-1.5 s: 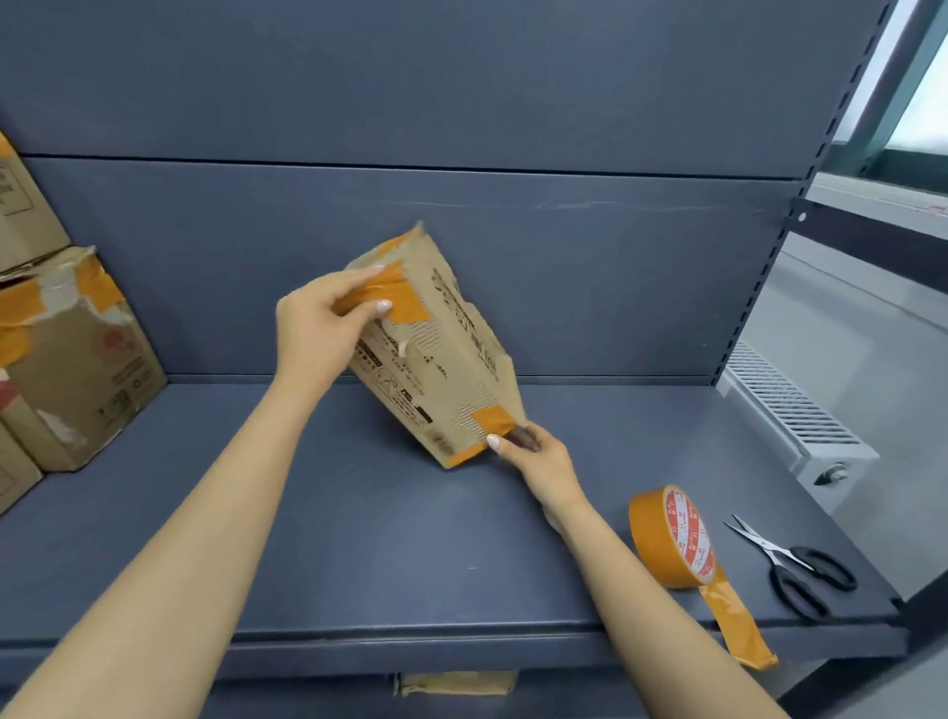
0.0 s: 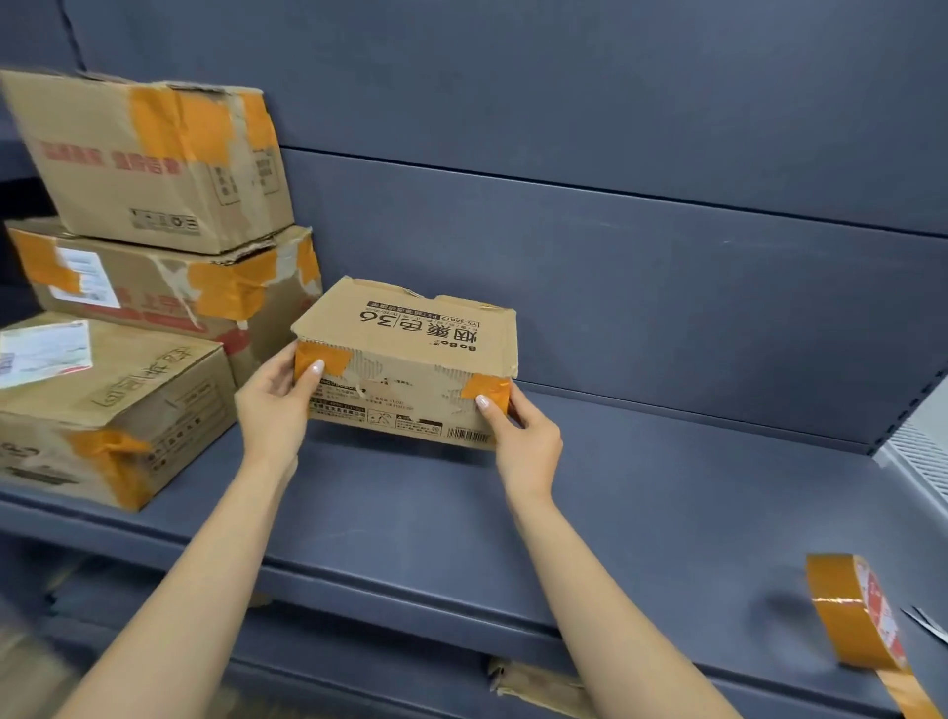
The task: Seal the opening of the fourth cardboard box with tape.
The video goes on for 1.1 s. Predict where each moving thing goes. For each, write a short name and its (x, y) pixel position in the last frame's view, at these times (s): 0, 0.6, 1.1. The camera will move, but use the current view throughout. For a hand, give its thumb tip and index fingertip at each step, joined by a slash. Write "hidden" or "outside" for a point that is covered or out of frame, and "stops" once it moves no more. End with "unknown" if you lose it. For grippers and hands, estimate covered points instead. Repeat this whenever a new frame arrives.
small cardboard box with black print and orange tape: (407, 360) (364, 372) (361, 367)
left hand: (317, 367)/(302, 338) (291, 381)/(273, 363) (355, 390)/(324, 350)
right hand: (482, 398)/(499, 375) (427, 404)/(444, 382) (418, 416)/(424, 368)

